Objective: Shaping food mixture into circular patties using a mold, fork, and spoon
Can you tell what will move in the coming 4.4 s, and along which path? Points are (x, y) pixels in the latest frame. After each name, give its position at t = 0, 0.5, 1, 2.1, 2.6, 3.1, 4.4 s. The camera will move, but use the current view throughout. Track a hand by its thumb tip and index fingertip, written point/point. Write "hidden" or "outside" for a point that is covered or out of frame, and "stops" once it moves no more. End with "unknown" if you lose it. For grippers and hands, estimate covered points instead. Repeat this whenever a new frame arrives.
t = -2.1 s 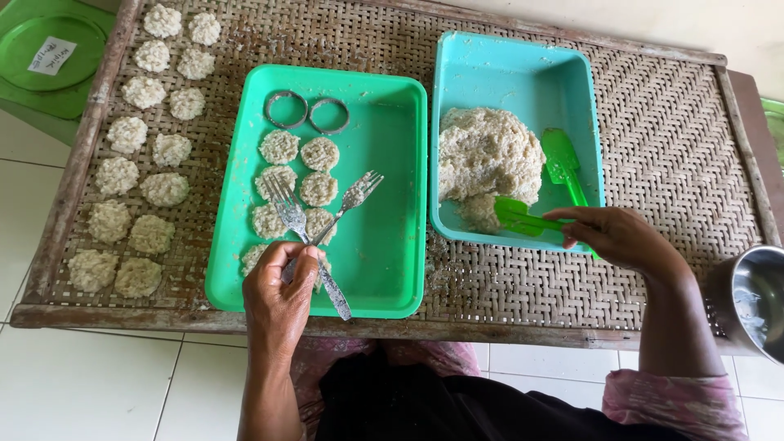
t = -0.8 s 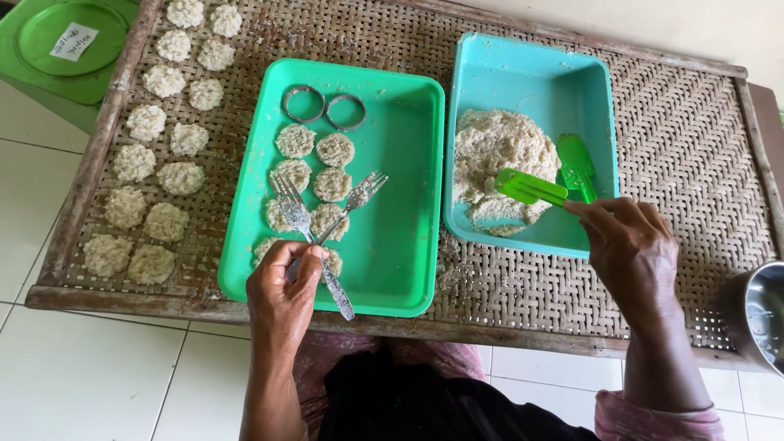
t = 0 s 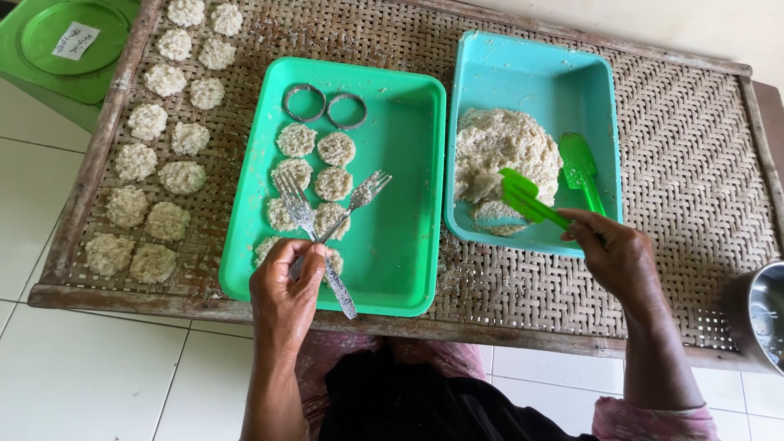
green plastic spatula: (543, 211) (539, 211) (440, 90) (333, 85) (380, 68) (576, 214) (551, 200)
metal fork: (314, 240) (310, 239) (281, 239) (251, 241) (255, 239) (293, 233) (275, 233)
metal fork: (342, 218) (337, 216) (303, 213) (275, 213) (280, 210) (324, 206) (306, 203)
lump of food mixture: (485, 185) (484, 182) (377, 72) (300, 92) stops
left hand: (321, 251)/(322, 258) (316, 249)/(315, 256) (285, 248)/(291, 254) (253, 250)/(266, 257) (260, 252)/(269, 254) (300, 246)/(304, 249) (283, 245)/(289, 250)
right hand: (575, 227)/(565, 210) (571, 230)/(559, 212) (488, 122)/(480, 95) (373, 96)/(355, 84) (427, 83)/(407, 68) (609, 239)/(610, 215) (586, 216)/(576, 199)

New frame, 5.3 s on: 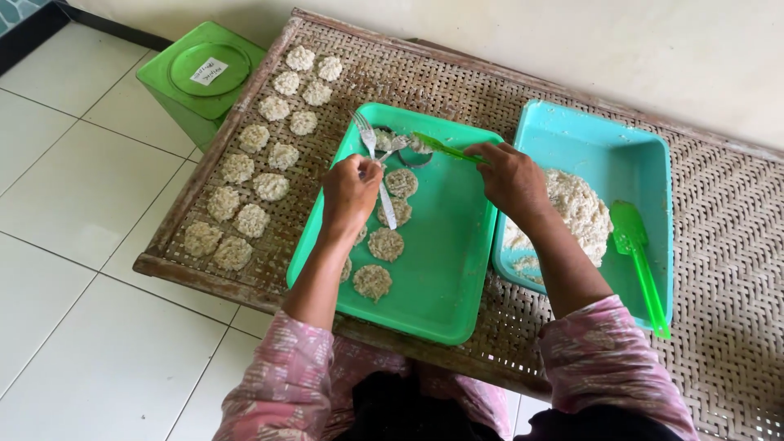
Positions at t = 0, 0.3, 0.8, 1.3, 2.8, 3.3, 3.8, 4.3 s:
green plastic spatula: (451, 151) (449, 152) (452, 147) (451, 143) (542, 222) stops
metal fork: (376, 169) (381, 167) (383, 171) (388, 169) (405, 131) (482, 92) (485, 105) (476, 126)
metal fork: (381, 159) (386, 158) (391, 162) (396, 159) (406, 120) (388, 150) (381, 145) (387, 148)
left hand: (380, 168)/(378, 177) (381, 165)/(385, 175) (386, 170)/(384, 180) (389, 168)/(389, 177) (397, 155)/(402, 136) (378, 176)/(382, 146) (367, 165)/(371, 152) (379, 163)/(383, 151)
right hand: (481, 166)/(467, 152) (480, 166)/(466, 152) (476, 164)/(466, 149) (478, 162)/(466, 145) (438, 133)/(434, 132) (527, 115)/(526, 114) (548, 95)/(540, 103) (473, 132)/(471, 125)

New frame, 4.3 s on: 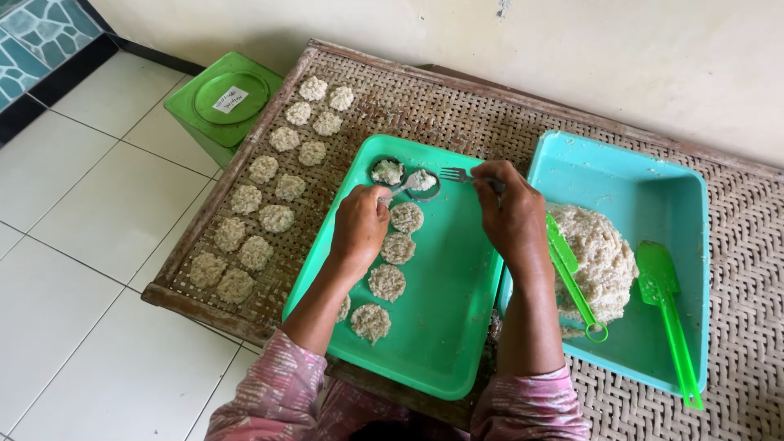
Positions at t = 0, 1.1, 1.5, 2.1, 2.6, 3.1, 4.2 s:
metal fork: (480, 179) (455, 190) (449, 192) (458, 196) (453, 201) (448, 191) (441, 197)
metal fork: (392, 194) (385, 200) (386, 210) (388, 213) (389, 213) (381, 204) (383, 204)
left hand: (383, 210)/(388, 197) (377, 214)/(384, 202) (374, 228)/(379, 218) (378, 228)/(383, 218) (381, 225)/(385, 215) (376, 221)/(380, 209) (378, 219)/(384, 207)
right hand: (477, 185)/(475, 178) (458, 199)/(453, 197) (457, 199)/(451, 197) (465, 199)/(459, 200) (463, 204)/(455, 204) (453, 199)/(446, 198) (449, 200)/(440, 198)

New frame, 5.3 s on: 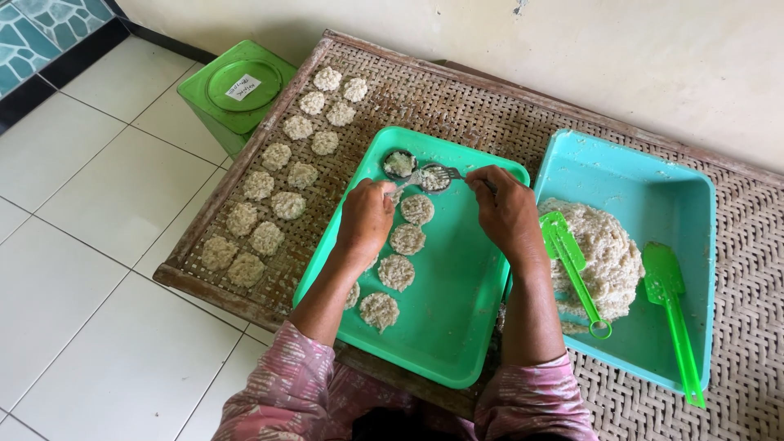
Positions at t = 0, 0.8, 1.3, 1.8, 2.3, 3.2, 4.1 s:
metal fork: (463, 178) (456, 179) (471, 180) (471, 175) (473, 176) (439, 171) (427, 154)
metal fork: (398, 189) (377, 184) (399, 190) (400, 192) (407, 190) (361, 176) (371, 180)
left hand: (387, 202)/(393, 192) (371, 201)/(376, 189) (391, 204)/(396, 193) (389, 206)/(395, 196) (401, 202)/(408, 191) (355, 189)/(362, 180) (364, 192)/(369, 185)
right hand: (474, 185)/(467, 183) (464, 185)/(455, 185) (481, 185)/(472, 183) (480, 182)/(471, 180) (484, 180)/(475, 180) (449, 179)/(441, 177) (434, 158)/(424, 158)

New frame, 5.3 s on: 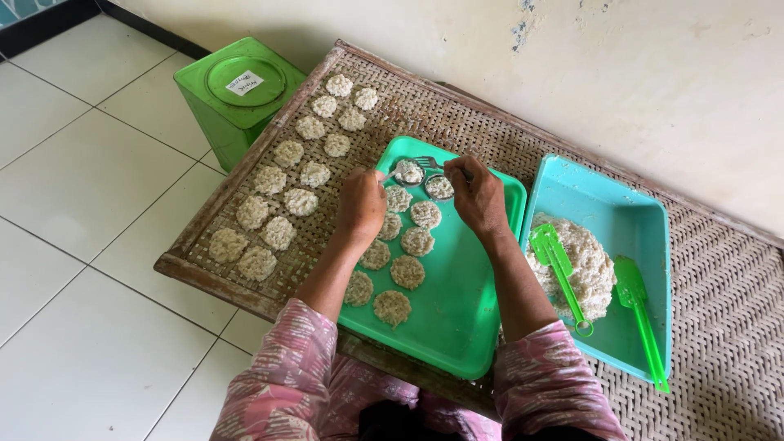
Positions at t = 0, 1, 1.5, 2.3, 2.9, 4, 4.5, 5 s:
metal fork: (385, 179) (380, 173) (367, 173) (379, 181) (382, 182) (383, 190) (396, 184) (387, 183)
left hand: (380, 189)/(383, 183) (374, 183)/(378, 173) (360, 187)/(363, 175) (374, 192)/(376, 183) (377, 195)/(380, 189) (377, 201)/(380, 195) (390, 192)/(395, 185) (380, 195)/(384, 187)
right hand: (456, 172)/(446, 171) (456, 173)/(447, 172) (446, 173)/(436, 174) (445, 173)/(435, 172) (439, 175)/(431, 174) (461, 177)/(450, 176) (451, 176)/(442, 175) (467, 172)/(454, 171)

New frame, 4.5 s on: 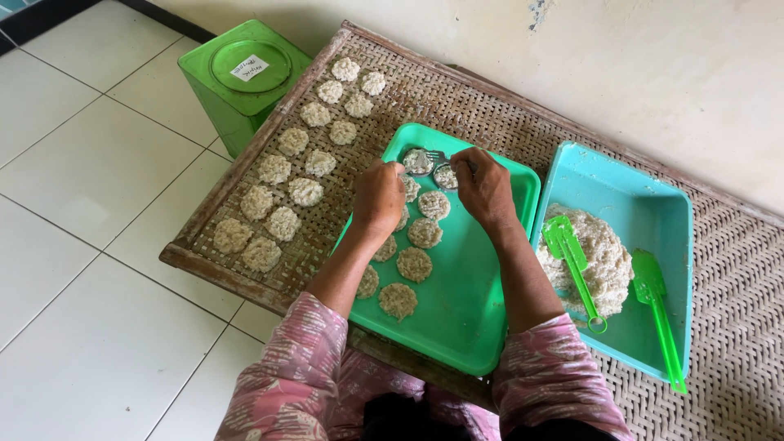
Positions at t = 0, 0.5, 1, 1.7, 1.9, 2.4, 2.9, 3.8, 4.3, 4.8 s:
metal fork: (452, 159) (463, 155) (446, 153) (436, 160) (438, 154) (446, 155) (462, 163) (464, 170) (450, 158) (441, 160)
metal fork: (403, 173) (394, 172) (378, 167) (372, 169) (377, 171) (396, 168) (400, 179) (387, 179) stops
left hand: (397, 182)/(402, 174) (386, 184)/(390, 176) (372, 181)/(376, 170) (367, 182)/(370, 171) (371, 184)/(374, 173) (389, 179)/(393, 175) (390, 192)/(393, 185) (379, 190)/(381, 181) stops
right hand: (460, 165)/(450, 164) (477, 161)/(463, 160) (456, 158)/(446, 158) (450, 164)/(437, 163) (452, 157)/(439, 157) (455, 160)/(445, 158) (476, 168)/(465, 167) (475, 174)/(465, 172) (462, 163)/(450, 162) (455, 164)/(443, 164)

